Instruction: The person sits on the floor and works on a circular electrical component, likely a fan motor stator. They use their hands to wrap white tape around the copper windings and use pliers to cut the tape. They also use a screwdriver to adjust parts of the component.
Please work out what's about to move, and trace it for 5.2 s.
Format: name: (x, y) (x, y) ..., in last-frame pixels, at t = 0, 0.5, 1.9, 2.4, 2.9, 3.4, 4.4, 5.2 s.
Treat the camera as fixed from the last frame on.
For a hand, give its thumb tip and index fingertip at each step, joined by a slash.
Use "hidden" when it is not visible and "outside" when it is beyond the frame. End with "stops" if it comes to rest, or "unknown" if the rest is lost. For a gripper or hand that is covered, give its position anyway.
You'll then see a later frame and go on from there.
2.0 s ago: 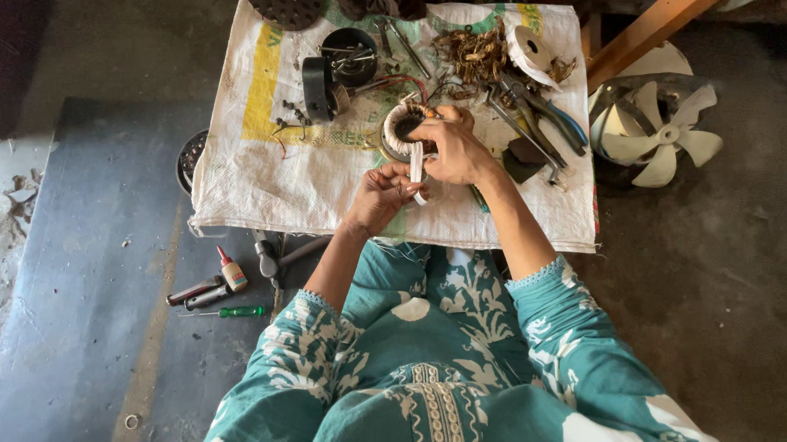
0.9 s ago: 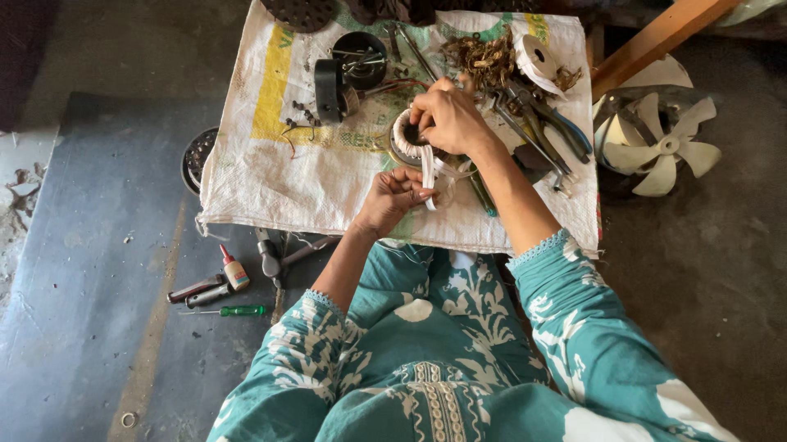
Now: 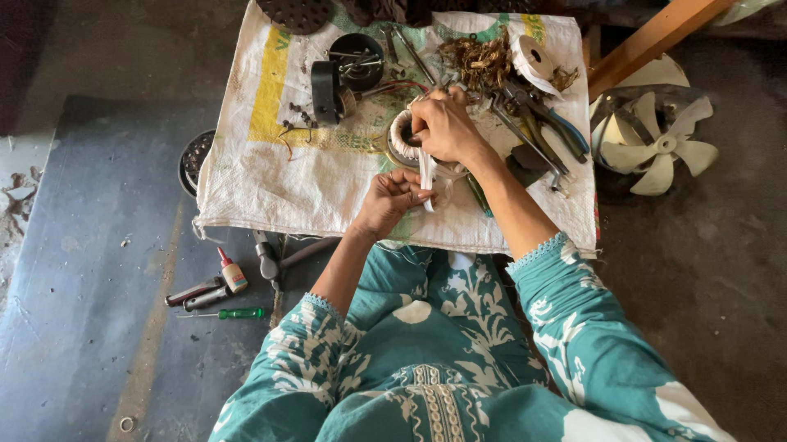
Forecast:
strip of white tape: (425, 171) (427, 164) (423, 163) (426, 155) (429, 127) (426, 123) (429, 148) (427, 109)
left hand: (424, 194)/(424, 186) (426, 195)/(425, 188) (426, 180)/(424, 182) (431, 178)/(426, 175) (447, 175)/(438, 176) (446, 170)/(440, 176) (442, 172)/(439, 173) (436, 168)/(432, 156)
right hand: (426, 135)/(420, 135) (424, 90)/(426, 96) (437, 135)/(427, 127) (426, 122)/(436, 130) (438, 54)/(439, 67) (428, 57)/(428, 69) (418, 126)/(420, 126) (426, 82)/(435, 86)

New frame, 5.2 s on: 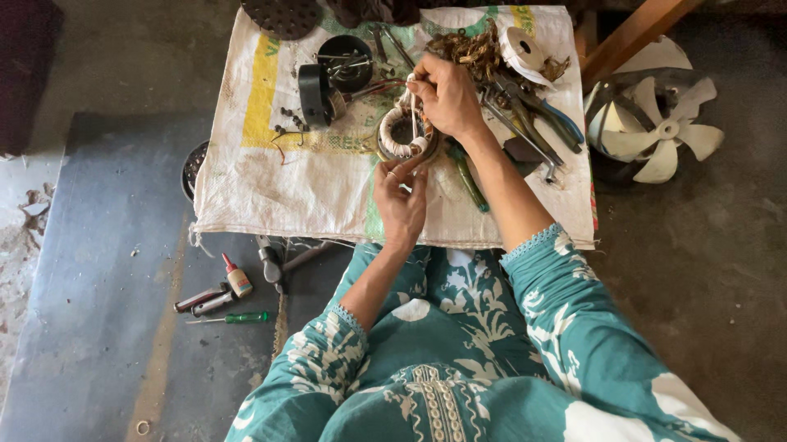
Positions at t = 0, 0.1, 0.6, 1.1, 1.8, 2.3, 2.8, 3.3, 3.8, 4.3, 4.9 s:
left hand: (425, 167)/(420, 155) (419, 164)/(417, 155) (415, 139)/(408, 125) (403, 116)/(399, 114) (394, 95)/(399, 102) (417, 132)/(412, 114) (412, 127)/(408, 120) (410, 122)/(409, 118) (413, 122)/(411, 119) (413, 122)/(411, 120) (414, 113)/(410, 115)
right hand: (410, 82)/(420, 85) (409, 75)/(418, 81) (407, 75)/(412, 81) (410, 125)/(412, 115) (407, 128)/(407, 132) (419, 117)/(416, 120) (424, 117)/(423, 110) (415, 150)/(423, 154) (415, 154)/(421, 154) (415, 153)/(422, 153) (409, 162)/(419, 166)

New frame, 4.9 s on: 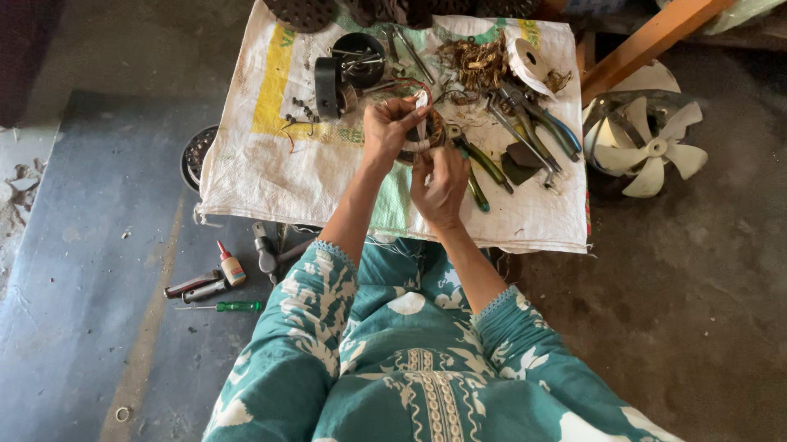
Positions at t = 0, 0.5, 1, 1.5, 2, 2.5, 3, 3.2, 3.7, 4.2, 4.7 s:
strip of white tape: (422, 115) (422, 111) (425, 98) (414, 105) (426, 106) stops
left hand: (425, 111)/(422, 112) (420, 101)/(418, 101) (445, 153)/(421, 96) (443, 159)/(401, 93) (448, 160)/(417, 98) (454, 160)/(411, 109) (448, 156)/(423, 138) (449, 159)/(421, 140) (454, 164)/(434, 144) (454, 168)/(437, 146) (454, 166)/(434, 150)
right hand: (418, 158)/(427, 162) (419, 139)/(423, 127) (418, 113)/(416, 108) (411, 106)/(420, 111) (416, 98)/(430, 107) (410, 99)/(421, 106) (412, 97)/(427, 105) (410, 94)/(425, 102) (408, 95)/(424, 104) (413, 89)/(426, 100) (415, 88)/(432, 101)

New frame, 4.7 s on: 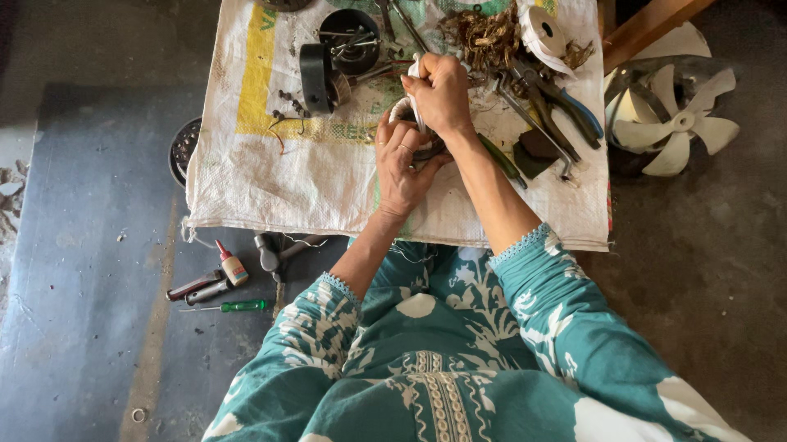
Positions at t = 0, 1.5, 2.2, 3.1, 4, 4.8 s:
strip of white tape: (414, 91) (422, 93) (439, 150) (457, 162) (434, 153) (427, 144)
left hand: (450, 158)/(427, 143) (432, 135)/(420, 121) (417, 137)/(419, 126) (420, 133)/(421, 125) (414, 133)/(416, 121) (413, 134)/(415, 123)
right hand: (405, 76)/(423, 90) (416, 107)/(434, 110) (456, 189)/(458, 179) (492, 169)/(500, 199) (477, 171)/(478, 167) (455, 149)/(451, 138)

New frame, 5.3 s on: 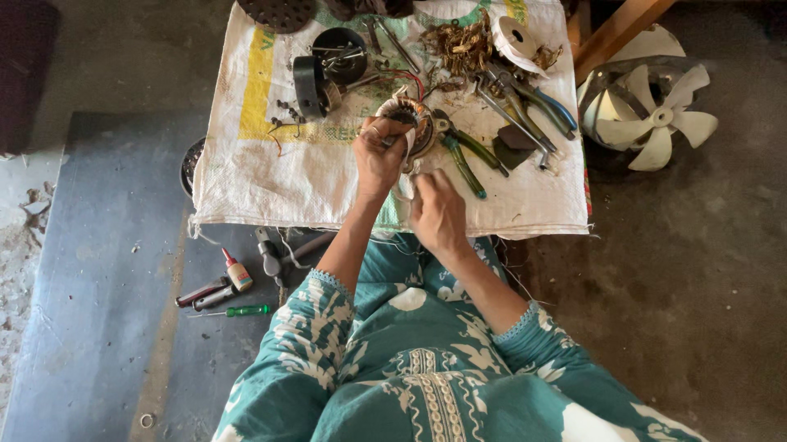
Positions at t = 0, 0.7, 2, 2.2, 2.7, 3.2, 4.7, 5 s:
right hand: (419, 193)/(415, 180) (446, 157)/(443, 152) (446, 152)/(448, 150) (448, 155)/(450, 153) (451, 153)/(451, 148) (436, 148)/(436, 144) (425, 122)/(405, 125) (426, 119)/(409, 125)

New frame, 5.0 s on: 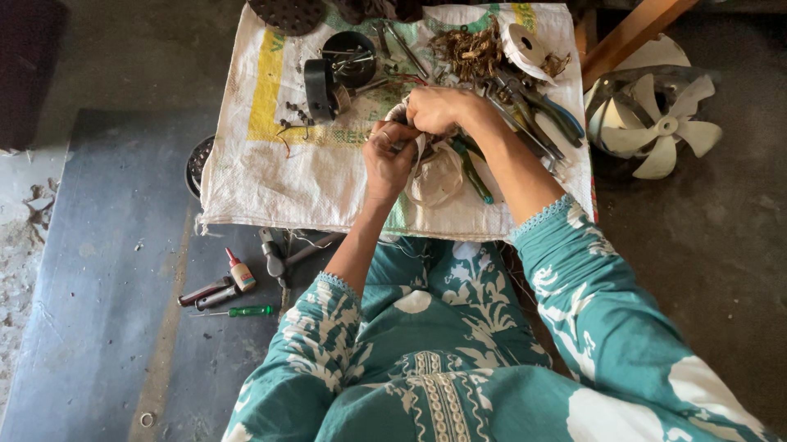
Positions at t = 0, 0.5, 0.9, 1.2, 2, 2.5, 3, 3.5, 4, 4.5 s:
strip of white tape: (417, 172) (418, 172) (416, 172) (419, 171) (432, 128) (428, 137) stops
right hand: (433, 123)/(415, 128) (426, 135)/(415, 130) (426, 119)/(415, 121) (421, 104)/(416, 104) (511, 101)/(513, 77) (439, 158)/(438, 150) (462, 153)/(452, 139) (428, 181)/(439, 170) (433, 172)/(438, 164) (429, 161)/(437, 155)

